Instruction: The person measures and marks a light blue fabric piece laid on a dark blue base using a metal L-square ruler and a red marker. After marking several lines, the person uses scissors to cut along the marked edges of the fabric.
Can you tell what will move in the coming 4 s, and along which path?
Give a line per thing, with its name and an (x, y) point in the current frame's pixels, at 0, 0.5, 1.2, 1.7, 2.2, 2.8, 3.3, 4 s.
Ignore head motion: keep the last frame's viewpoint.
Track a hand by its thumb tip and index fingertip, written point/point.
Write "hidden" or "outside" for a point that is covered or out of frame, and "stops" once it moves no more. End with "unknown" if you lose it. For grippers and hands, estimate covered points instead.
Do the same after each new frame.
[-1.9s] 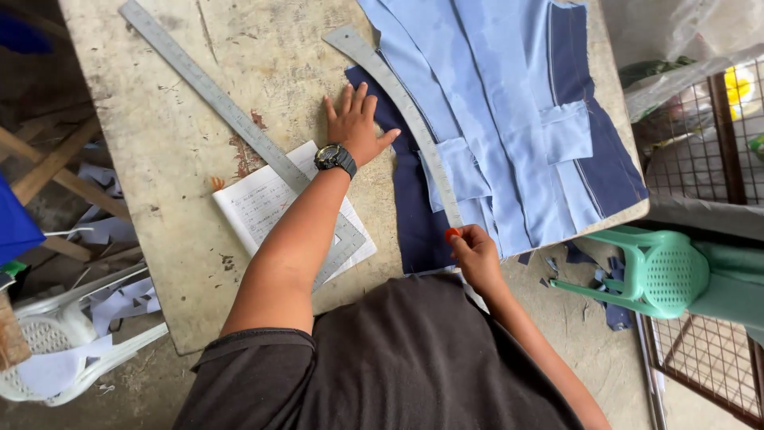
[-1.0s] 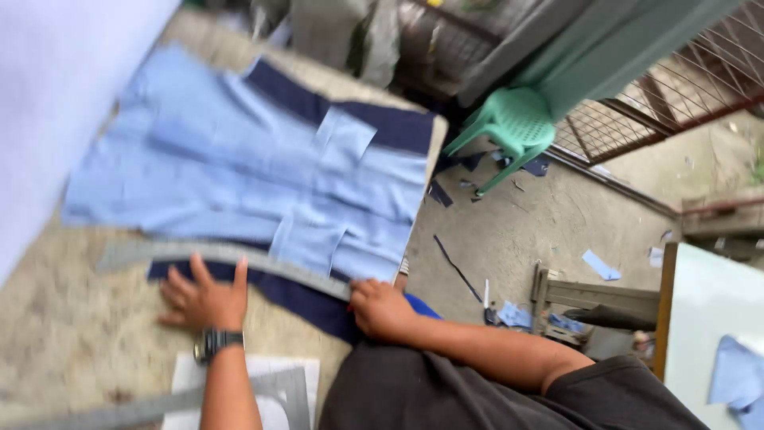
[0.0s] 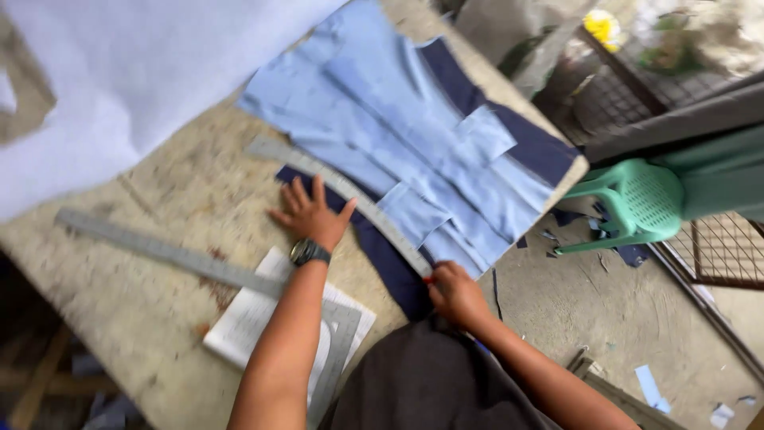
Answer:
curved metal ruler: (369, 210) (358, 210) (352, 202) (351, 197) (362, 208) (355, 199) (364, 209) (410, 263)
red marking chalk: (429, 281) (338, 182) (305, 166) (322, 163) (310, 168) (374, 227) (410, 274) (462, 344)
left hand: (353, 203)/(316, 178) (350, 202)/(311, 175) (351, 203)/(315, 178) (341, 197)/(318, 176) (323, 195)/(296, 165) (321, 194)/(311, 171) (320, 190)/(310, 171) (352, 222)/(349, 205)
right hand: (427, 285)/(432, 278) (342, 186)/(346, 183) (306, 170)/(309, 166) (325, 166)/(329, 163) (313, 172)/(316, 169) (377, 224)/(385, 225) (425, 292)/(434, 279) (462, 331)/(464, 345)

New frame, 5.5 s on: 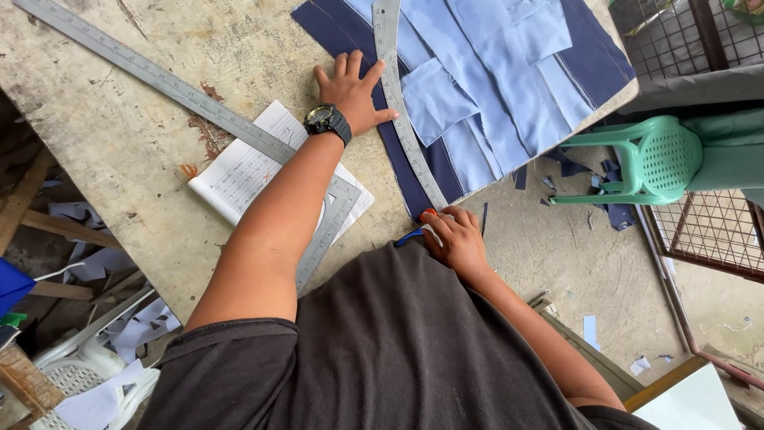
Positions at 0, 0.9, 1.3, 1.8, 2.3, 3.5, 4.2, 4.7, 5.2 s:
red marking chalk: (429, 215) (449, 216) (425, 208) (421, 210) (398, 104) (393, 96) (411, 180) (408, 163) (403, 158)
left hand: (397, 111)/(380, 63) (397, 115)/(383, 64) (397, 115)/(382, 63) (396, 115)/(382, 62) (395, 118)/(380, 64) (383, 96)/(381, 64) (378, 95)/(382, 65) (403, 137)/(380, 61) (401, 136)/(378, 60)
right hand: (423, 229)/(425, 217) (443, 227)/(447, 214) (418, 227)/(420, 214) (415, 222)/(416, 215) (399, 107)/(404, 101) (400, 103)/(399, 101) (416, 183)/(415, 181) (413, 171)/(412, 162) (409, 167)/(405, 159)

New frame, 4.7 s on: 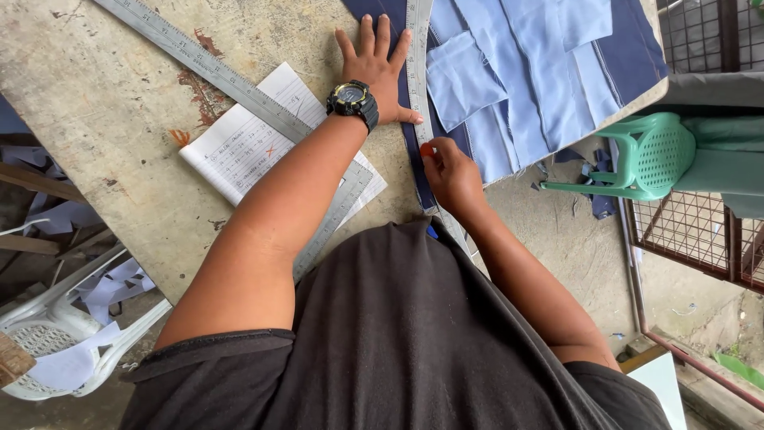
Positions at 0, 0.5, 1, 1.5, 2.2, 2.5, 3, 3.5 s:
curved metal ruler: (421, 119) (421, 125) (425, 137) (425, 123) (279, 68) (255, 66) (264, 74) (264, 74)
red marking chalk: (426, 150) (421, 145) hidden hidden hidden hidden (355, 162) (440, 205)
left hand: (423, 122)/(407, 30) (421, 120)/(406, 29) (423, 120)/(410, 29) (415, 128)/(404, 52) (317, 214)/(279, 161) (312, 223)/(270, 186) (323, 242)/(300, 216) (391, 260)/(388, 234)
right hand: (431, 160)/(430, 149) (426, 155)/(423, 146) (455, 235)/(452, 233) (450, 244)/(461, 249) (367, 181)/(379, 164) (363, 187)/(368, 165) (357, 169)/(352, 152) (439, 213)/(442, 203)

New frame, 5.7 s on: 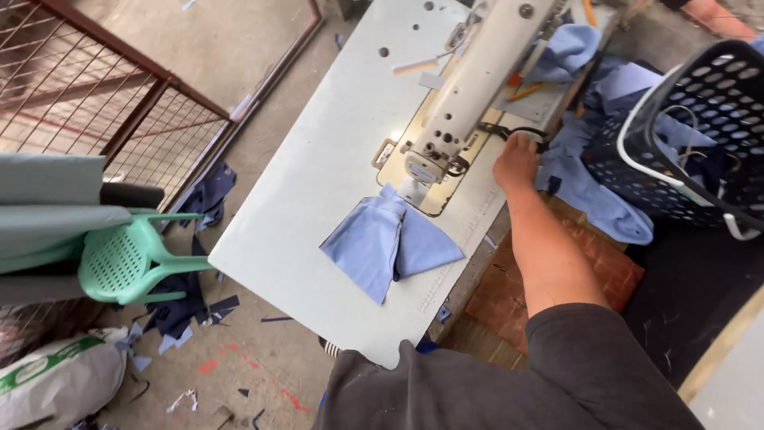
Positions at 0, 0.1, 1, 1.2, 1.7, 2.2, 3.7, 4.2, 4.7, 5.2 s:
black-handled scissors: (492, 129) (489, 130) (350, 368) outside outside outside outside outside outside outside
right hand: (503, 156)/(515, 139) (507, 150)/(510, 145) (355, 389)/(356, 376) outside outside outside outside outside outside outside

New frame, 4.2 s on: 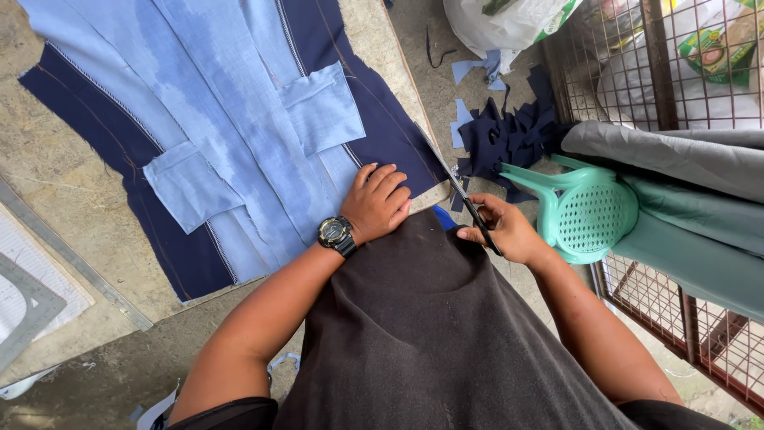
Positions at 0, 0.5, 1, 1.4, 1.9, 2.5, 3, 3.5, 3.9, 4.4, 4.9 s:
black-handled scissors: (461, 193) (463, 190) (448, 166) (435, 151) (417, 128) (392, 111) (374, 105) (361, 98) (357, 88) (347, 73) (339, 53)
left hand: (410, 198)/(404, 194) (371, 125)/(352, 92) (374, 126)/(349, 84) (377, 125)/(349, 82) (375, 127)/(349, 81) (352, 89)/(324, 6) (352, 90)/(322, 5) (351, 90)/(322, 5) (350, 92)/(314, 1) (333, 46)/outside (332, 43)/outside
right hand: (460, 235)/(463, 203) (469, 234)/(466, 206) (451, 212)/(454, 180) (434, 195)/(439, 164) (420, 173)/(426, 141) (388, 157)/(405, 131) (365, 149)/(384, 131) (350, 140)/(370, 121) (347, 131)/(369, 111) (332, 113)/(362, 97) (326, 99)/(352, 84)

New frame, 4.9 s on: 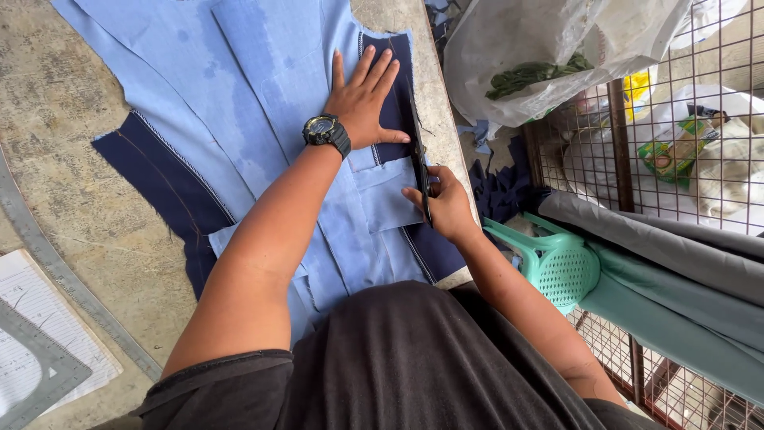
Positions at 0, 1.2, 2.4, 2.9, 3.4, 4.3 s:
black-handled scissors: (419, 153) (410, 119) (522, 320) hidden hidden (351, 409)
left hand: (410, 141)/(396, 61) (395, 118)/(394, 64) (502, 169)/(473, 119) (622, 354)/(635, 358) (415, 349)/(410, 324) (211, 381)/(202, 379)
right hand: (405, 190)/(423, 177) (388, 149)/(409, 139) (517, 306)/(523, 285) (496, 333)/(504, 316) (474, 348)/(478, 330) outside/(363, 412)

